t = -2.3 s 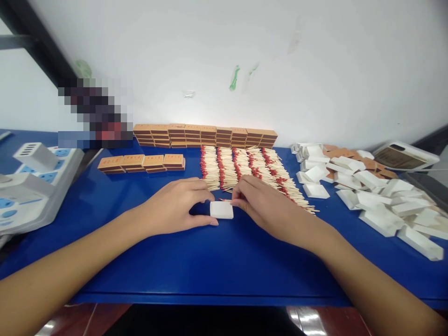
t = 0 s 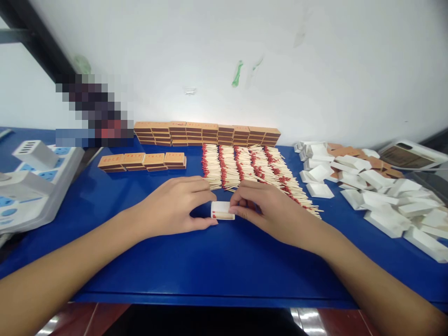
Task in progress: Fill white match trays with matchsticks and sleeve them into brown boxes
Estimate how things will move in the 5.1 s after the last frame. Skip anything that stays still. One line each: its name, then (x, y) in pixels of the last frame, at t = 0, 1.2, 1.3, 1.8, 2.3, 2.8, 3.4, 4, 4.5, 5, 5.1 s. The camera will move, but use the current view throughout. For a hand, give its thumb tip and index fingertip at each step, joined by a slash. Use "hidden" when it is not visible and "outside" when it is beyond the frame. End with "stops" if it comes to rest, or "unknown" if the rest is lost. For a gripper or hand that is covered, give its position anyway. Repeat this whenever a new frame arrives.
red-tipped matchstick: hidden hidden hidden hidden (236, 194) (230, 194) (223, 206) hidden hidden hidden hidden
right hand: (232, 206)/(234, 212) (228, 209)/(231, 212) (228, 209)/(231, 212) (226, 210)/(230, 214) (242, 191)/(239, 194) (236, 193)/(240, 197) (225, 204)/(229, 206) (240, 193)/(245, 194) (246, 194)/(249, 199) (249, 184)/(250, 188) (245, 186)/(246, 190)

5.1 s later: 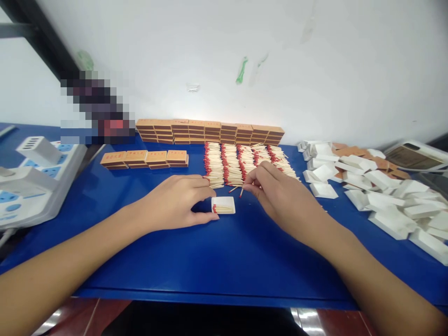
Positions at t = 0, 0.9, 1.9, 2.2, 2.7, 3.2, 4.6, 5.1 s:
red-tipped matchstick: (234, 189) (234, 189) (235, 189) (234, 190) (235, 188) (235, 191) (223, 207) (223, 206)
right hand: (248, 185)/(249, 189) (244, 193)/(245, 198) (239, 189)/(235, 189) (238, 189)/(239, 192) (239, 190)/(236, 191) (240, 189)/(242, 193) (228, 208)/(232, 207) (231, 205)/(233, 212)

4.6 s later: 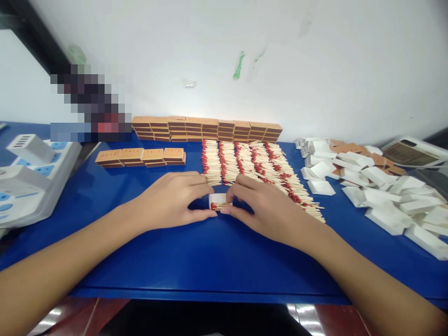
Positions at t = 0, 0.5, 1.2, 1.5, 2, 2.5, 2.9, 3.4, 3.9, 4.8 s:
red-tipped matchstick: hidden hidden hidden (233, 186) (233, 189) (222, 204) (221, 204) hidden hidden hidden
red-tipped matchstick: hidden hidden hidden hidden hidden hidden hidden hidden (231, 192) (221, 205)
right hand: (225, 206)/(230, 204) (229, 203)/(231, 209) (227, 204)/(231, 207) (238, 186)/(240, 189) (241, 189)/(244, 193) (229, 200)/(231, 204) (229, 197)/(229, 202) (239, 184)/(240, 187) (240, 191)/(244, 197) (239, 189)/(242, 193)

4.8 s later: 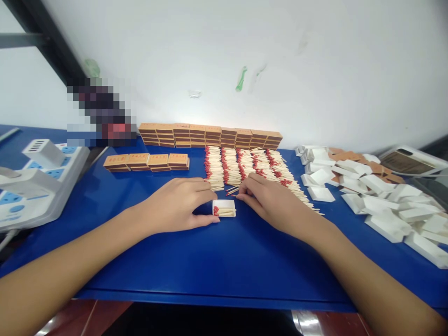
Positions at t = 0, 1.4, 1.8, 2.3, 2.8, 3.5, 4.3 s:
red-tipped matchstick: hidden (233, 195) (223, 207) hidden hidden hidden hidden
red-tipped matchstick: hidden hidden hidden (234, 196) (224, 208) hidden hidden
red-tipped matchstick: hidden (231, 189) (231, 189) (231, 189) (230, 191) (228, 194) (224, 209)
right hand: (241, 194)/(244, 198) (239, 194)/(241, 198) (229, 205)/(230, 209) (238, 194)/(239, 197) (228, 203)/(231, 208) (236, 196)/(240, 201) (235, 204)/(237, 208)

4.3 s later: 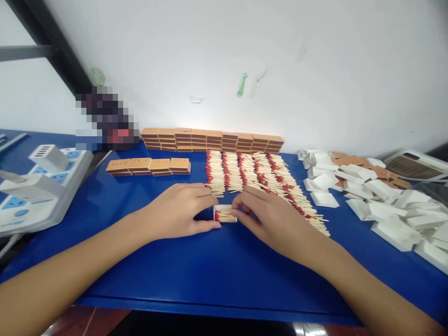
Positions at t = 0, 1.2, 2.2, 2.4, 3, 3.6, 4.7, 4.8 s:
red-tipped matchstick: hidden hidden (232, 194) (233, 195) (232, 193) (223, 212) hidden hidden
right hand: (237, 209)/(238, 214) (238, 199)/(232, 199) (237, 197)/(241, 199) (241, 195)/(246, 199) (239, 195)/(241, 197) (235, 207)/(236, 214) (233, 206)/(235, 212) (236, 198)/(237, 206)

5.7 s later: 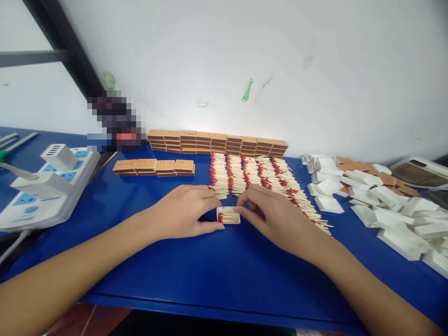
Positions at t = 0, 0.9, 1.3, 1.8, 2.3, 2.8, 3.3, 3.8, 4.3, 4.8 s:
red-tipped matchstick: hidden hidden hidden hidden (239, 194) (230, 201) (227, 211) hidden hidden hidden
red-tipped matchstick: hidden hidden hidden hidden hidden hidden hidden (238, 196) (227, 211) hidden
right hand: (240, 205)/(242, 210) (233, 213)/(234, 213) (232, 211)/(233, 210) (244, 198)/(247, 201) (245, 194)/(244, 196) (239, 201)/(240, 204) (239, 202)/(238, 204) (245, 197)/(246, 200) (234, 209)/(235, 212) (238, 202)/(237, 206)

